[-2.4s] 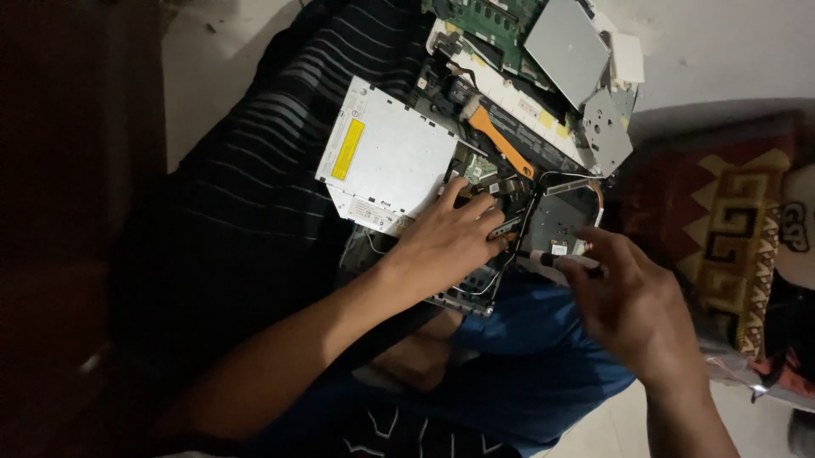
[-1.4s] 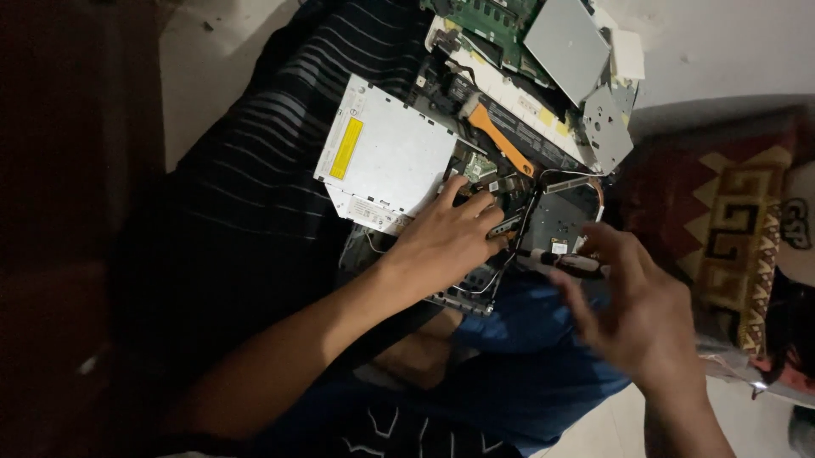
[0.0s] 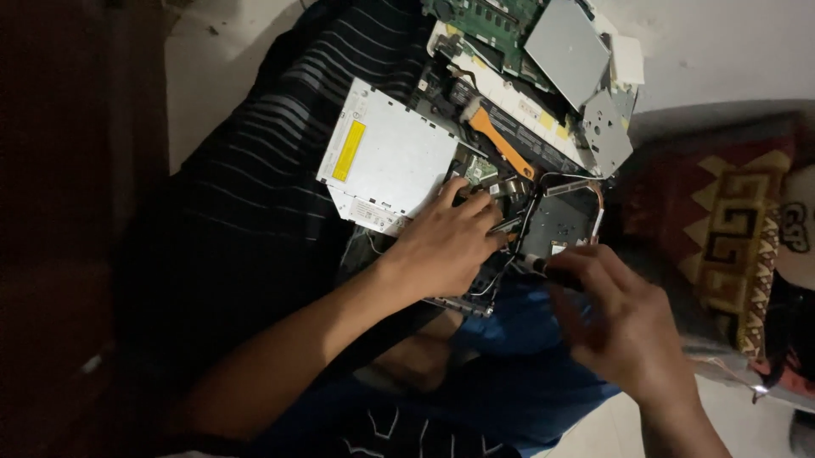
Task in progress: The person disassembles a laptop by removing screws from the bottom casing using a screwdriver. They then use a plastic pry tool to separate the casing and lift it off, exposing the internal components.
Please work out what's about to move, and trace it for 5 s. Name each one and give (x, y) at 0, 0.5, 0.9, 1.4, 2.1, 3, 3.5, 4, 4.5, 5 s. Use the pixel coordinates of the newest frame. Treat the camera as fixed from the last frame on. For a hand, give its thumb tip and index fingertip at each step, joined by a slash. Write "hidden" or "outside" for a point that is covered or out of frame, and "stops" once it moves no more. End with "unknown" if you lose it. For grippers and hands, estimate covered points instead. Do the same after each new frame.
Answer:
black and white screwdriver: (558, 271) (571, 262) (572, 263) (564, 267) (573, 268) (616, 270) (598, 275) (597, 276) (595, 275) (588, 274)
left hand: (475, 260)/(495, 240) (475, 264)/(499, 242) (479, 264)/(499, 241) (475, 263)/(496, 243) (482, 254)/(505, 243) (495, 251)/(494, 252) (495, 247)/(499, 245) (502, 248)/(501, 245) (494, 257)/(505, 245) (500, 248)/(500, 249)
right hand: (550, 294)/(550, 265) (565, 277)/(587, 238) (569, 269)/(587, 235) (563, 288)/(570, 243) (564, 286)/(576, 246) (616, 271)/(635, 248) (604, 273)/(622, 259) (605, 273)/(624, 260) (605, 271)/(622, 259) (597, 270)/(618, 257)

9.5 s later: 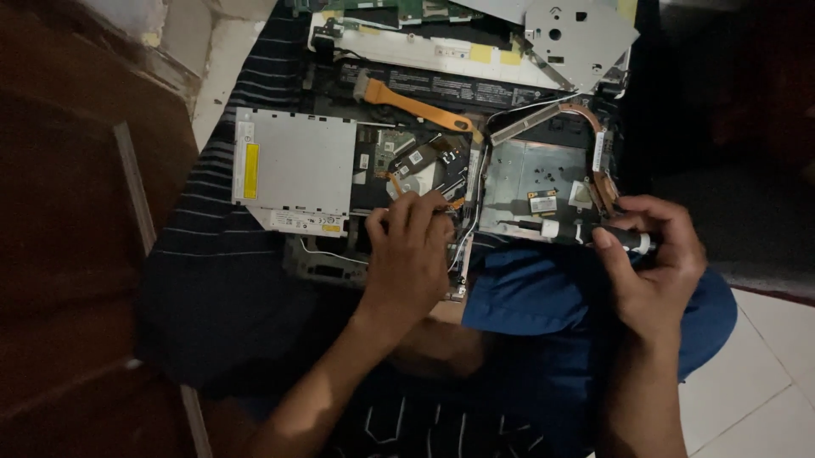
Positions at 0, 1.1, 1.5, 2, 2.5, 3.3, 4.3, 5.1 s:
black and white screwdriver: (586, 234) (586, 252) (600, 254) (594, 251) (588, 251) (587, 255) (576, 267) (578, 269)
left hand: (437, 237)/(447, 230) (461, 254)/(477, 262) (500, 259)/(488, 257) (445, 228)/(452, 222) (447, 224)/(461, 217) (455, 262)/(456, 240) (492, 285)/(490, 267) (497, 282)/(493, 266)
right hand: (600, 228)/(627, 203) (609, 247)/(615, 219) (621, 247)/(628, 221) (615, 246)/(625, 220) (608, 244)/(622, 219) (604, 247)/(616, 222) (586, 267)/(599, 244) (587, 276)/(600, 251)

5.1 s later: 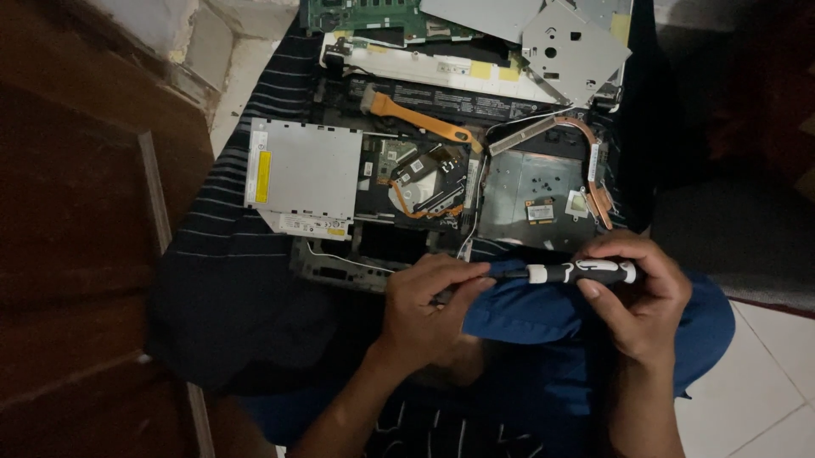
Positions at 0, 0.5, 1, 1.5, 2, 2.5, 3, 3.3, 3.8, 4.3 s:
black and white screwdriver: (572, 272) (572, 279) (582, 280) (579, 280) (579, 280) (570, 280) (557, 280) stops
left hand: (492, 283)/(488, 267) (494, 289)/(489, 272) (496, 293)/(495, 278) (499, 293)/(496, 276) (499, 290)/(494, 275) (494, 297)/(492, 283) (484, 303)/(483, 289) (487, 302)/(486, 288) (488, 289)/(488, 282) (487, 290)/(485, 269)
right hand: (581, 279)/(594, 255) (576, 287)/(591, 270) (587, 291)/(606, 273) (584, 290)/(602, 272) (585, 291)/(603, 271) (592, 282)/(595, 262) (572, 286)/(573, 266) (572, 290)/(571, 262) (568, 298)/(588, 266) (568, 295)/(583, 261)

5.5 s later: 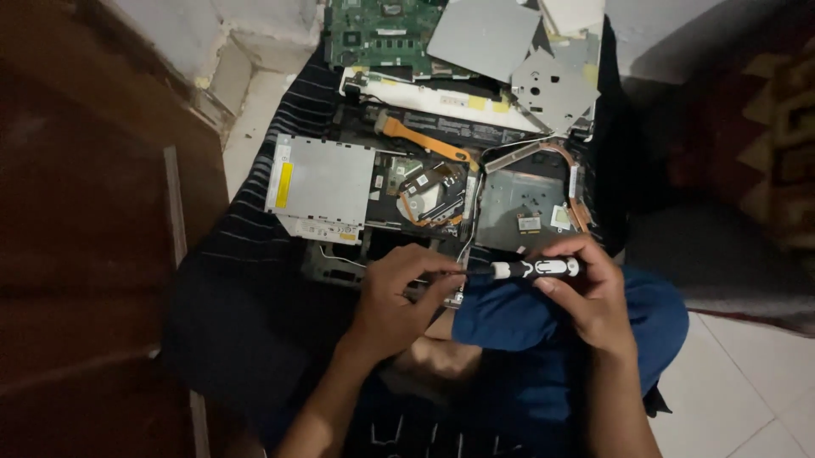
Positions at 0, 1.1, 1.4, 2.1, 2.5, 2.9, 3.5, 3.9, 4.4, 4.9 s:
black and white screwdriver: (528, 268) (523, 202) (506, 210) (493, 223) (496, 224) (485, 221) (481, 218) (483, 225) (484, 221) (469, 232)
left hand: (463, 275)/(465, 264) (443, 235)/(454, 220) (444, 236)/(453, 223) (439, 228)/(446, 226) (440, 237)/(449, 226) (445, 239)/(445, 233) (442, 237)/(452, 226) (438, 236)/(452, 228) (442, 248)/(447, 241) (444, 244)/(456, 232)
right hand: (534, 280)/(545, 255) (530, 215)/(560, 170) (518, 226)/(547, 188) (502, 244)/(515, 201) (502, 245)/(520, 204) (491, 243)/(504, 206) (485, 238)/(499, 207) (490, 253)/(490, 215) (492, 232)/(500, 221) (498, 247)/(451, 217)

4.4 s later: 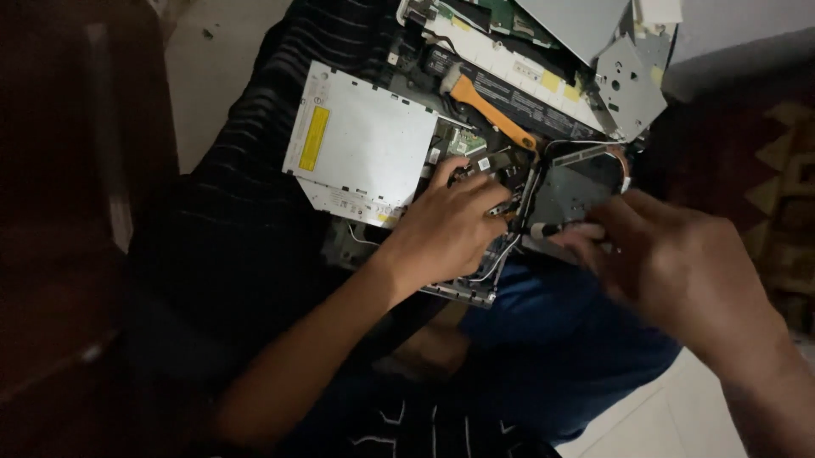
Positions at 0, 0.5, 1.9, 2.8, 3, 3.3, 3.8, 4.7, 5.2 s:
black and white screwdriver: (567, 233) (554, 245) (564, 240) (569, 237) (564, 246) (563, 238) (564, 244) (562, 245) (564, 236)
left hand: (486, 243)/(492, 236) (489, 239)/(505, 228) (494, 234)/(512, 219) (494, 236)/(505, 226) stops
right hand: (575, 247)/(589, 237) (583, 266)/(540, 225) (561, 262)/(548, 211) (560, 251)/(575, 210) (574, 269)/(551, 226) (548, 260)/(557, 214) (560, 266)/(552, 212) (545, 259)/(550, 225) (553, 261)/(566, 208)

